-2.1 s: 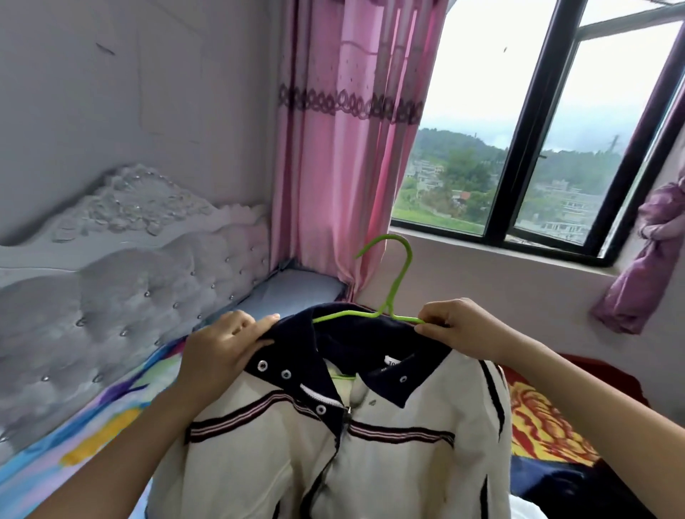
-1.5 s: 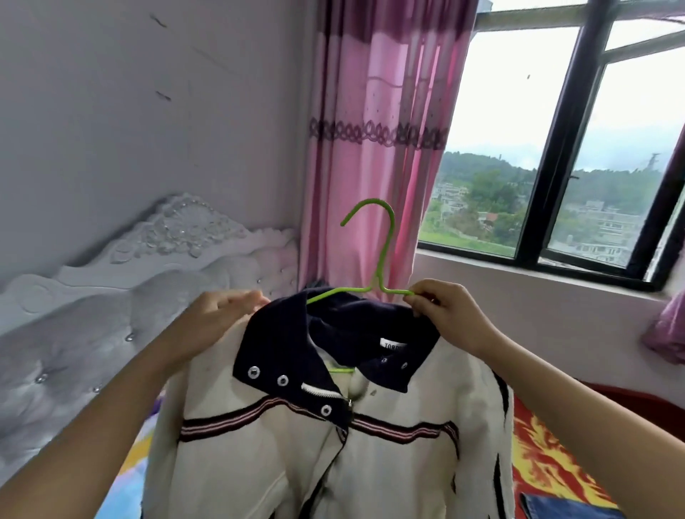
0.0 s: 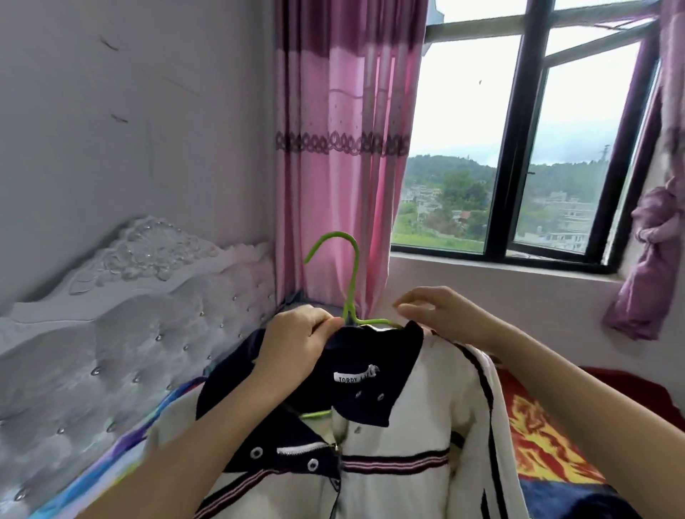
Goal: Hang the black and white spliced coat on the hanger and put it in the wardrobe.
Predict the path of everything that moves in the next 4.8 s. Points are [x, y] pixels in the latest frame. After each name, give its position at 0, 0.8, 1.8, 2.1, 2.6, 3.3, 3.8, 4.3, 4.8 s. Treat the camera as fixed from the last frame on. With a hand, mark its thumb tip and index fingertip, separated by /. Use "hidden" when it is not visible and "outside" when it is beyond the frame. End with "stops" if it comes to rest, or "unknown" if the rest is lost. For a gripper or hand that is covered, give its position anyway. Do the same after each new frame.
white coat with dark collar: [342, 444] [325, 467] [329, 465] [312, 474] [319, 446] [314, 448] [316, 457] [324, 442] [361, 512]
green hanger: [351, 318] [348, 341] [331, 334] [323, 334] [316, 306] [307, 299] [307, 299] [316, 291] [343, 331]
left hand: [339, 317]/[332, 325] [336, 331]/[320, 342] [317, 329]/[308, 338] [310, 327]/[299, 336] [307, 311]/[297, 320] [295, 308]/[290, 314] [295, 307]/[291, 313] [305, 299]/[300, 306] [331, 341]/[323, 348]
right hand: [393, 306]/[392, 314] [387, 359]/[403, 358] [378, 318]/[388, 332] [395, 335]/[386, 333] [414, 339]/[391, 322] [418, 329]/[415, 316] [398, 352]/[392, 348] [398, 388]/[378, 361] [383, 375]/[419, 346]

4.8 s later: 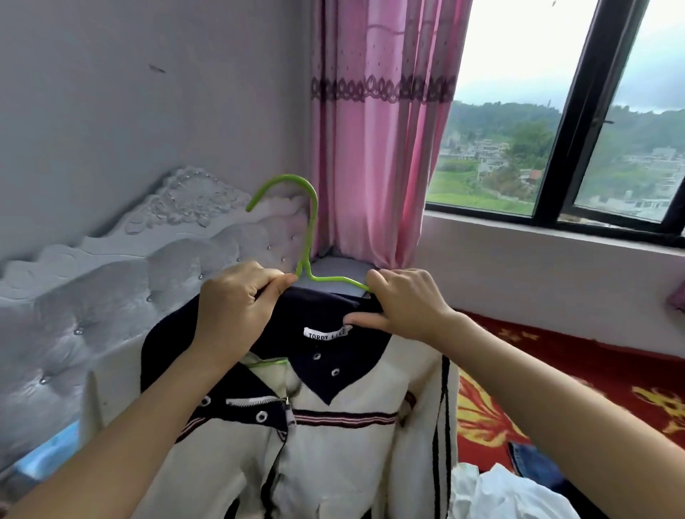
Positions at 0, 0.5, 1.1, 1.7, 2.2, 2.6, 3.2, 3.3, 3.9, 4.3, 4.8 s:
white coat with dark collar: [300, 423] outside hidden hidden hidden hidden hidden hidden hidden hidden hidden
green hanger: [306, 274] outside hidden hidden hidden hidden hidden hidden hidden hidden hidden
left hand: [289, 281]/[282, 287] outside unknown
right hand: [345, 317]/[385, 295] [36, 433]/[103, 444] unknown

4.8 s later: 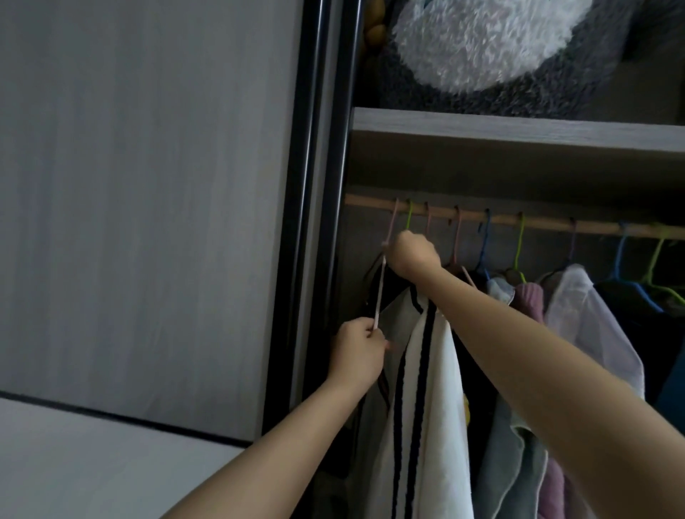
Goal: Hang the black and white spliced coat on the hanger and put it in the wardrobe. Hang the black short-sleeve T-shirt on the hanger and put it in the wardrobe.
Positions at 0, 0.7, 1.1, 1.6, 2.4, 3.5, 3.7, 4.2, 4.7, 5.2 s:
pink hanger: [383, 262] [403, 251] [490, 265] outside hidden hidden hidden hidden hidden hidden
left hand: [374, 326]/[392, 333] [358, 355]/[357, 318] [317, 361]/[312, 313] outside unknown
right hand: [389, 242]/[395, 250] [404, 259]/[415, 265] [572, 319]/[569, 318] unknown

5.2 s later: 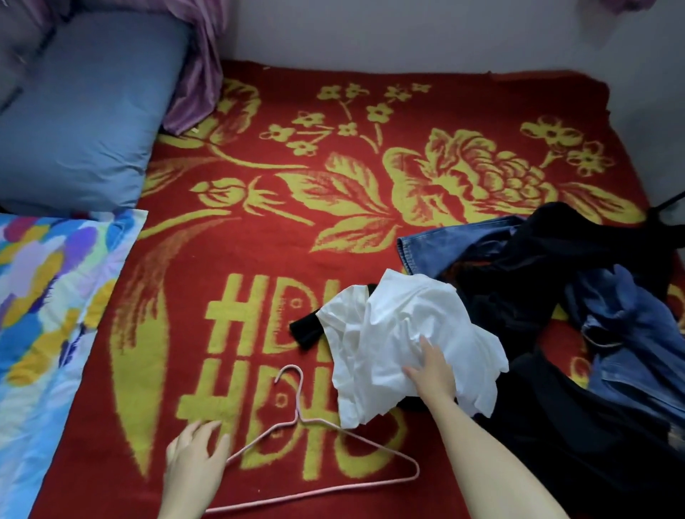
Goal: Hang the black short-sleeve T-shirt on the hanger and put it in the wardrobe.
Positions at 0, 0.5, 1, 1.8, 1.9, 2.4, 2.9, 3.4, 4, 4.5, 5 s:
white garment: [407, 342] [407, 402] [482, 505] [507, 486] stops
black T-shirt: [498, 310] [498, 310] [498, 310] [498, 310] [498, 310] [498, 310] [416, 359] [308, 367] [78, 442] outside outside
left hand: [223, 439]/[219, 426] [278, 421]/[274, 407] [349, 487]/[346, 452] [302, 505]/[293, 473] [301, 503]/[291, 472] [217, 495]/[209, 475] [290, 468]/[248, 403] unknown
right hand: [409, 364]/[417, 340] [478, 496]/[472, 502] outside [524, 490]/[517, 459] [498, 477]/[491, 446] [412, 381]/[418, 358] [414, 375]/[399, 367] unknown

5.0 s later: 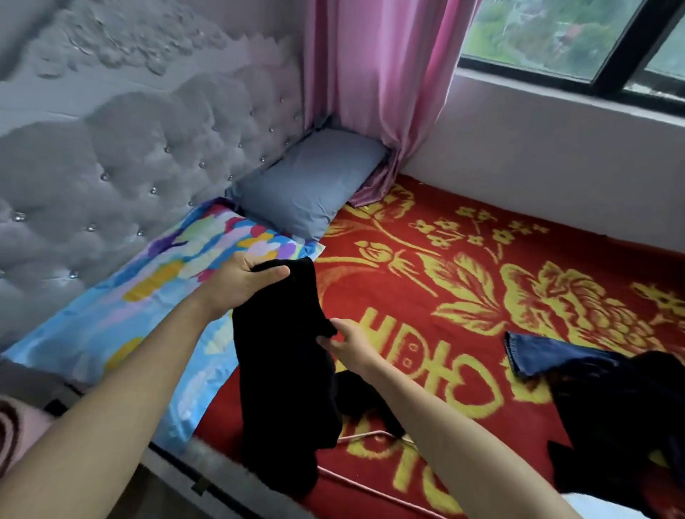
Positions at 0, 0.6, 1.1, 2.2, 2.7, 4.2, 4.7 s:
pink hanger: [380, 436] [380, 436] [380, 436] [398, 438] [419, 405] [537, 234] [491, 240]
black T-shirt: [287, 369] [277, 279] [294, 358] [317, 366] [314, 360] [300, 309] [297, 313]
left hand: [289, 271]/[286, 287] [219, 257]/[222, 242] [262, 402]/[257, 397] [279, 399]/[264, 414] [280, 377]/[282, 374] [311, 210]/[312, 218] [311, 215]/[313, 221]
right hand: [319, 338]/[319, 327] [335, 233]/[332, 231] [354, 410]/[350, 408] [386, 441]/[410, 430] [420, 396]/[423, 409] [539, 212]/[534, 234] [490, 221]/[487, 242]

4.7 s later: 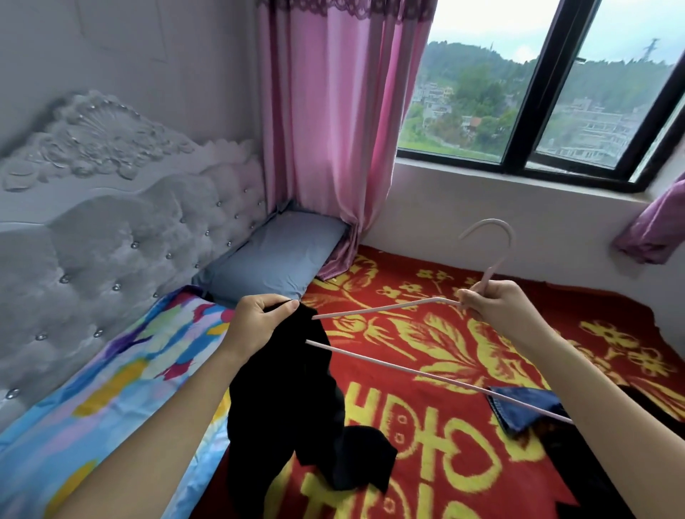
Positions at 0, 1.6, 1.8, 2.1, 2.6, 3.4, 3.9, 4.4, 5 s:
pink hanger: [460, 307] [462, 314] [490, 319] [511, 327] [483, 307] [358, 293] [329, 237] [249, 239] [190, 231]
black T-shirt: [289, 401] hidden [339, 373] [355, 357] [355, 366] [284, 382] [287, 349] [248, 347] [232, 343]
right hand: [456, 290]/[457, 309] [468, 292]/[458, 314] [498, 297]/[488, 318] [525, 313]/[518, 330] [493, 288]/[482, 309] [454, 264]/[432, 269] [361, 340]/[358, 317] [369, 342]/[398, 354] [387, 295]/[414, 300]

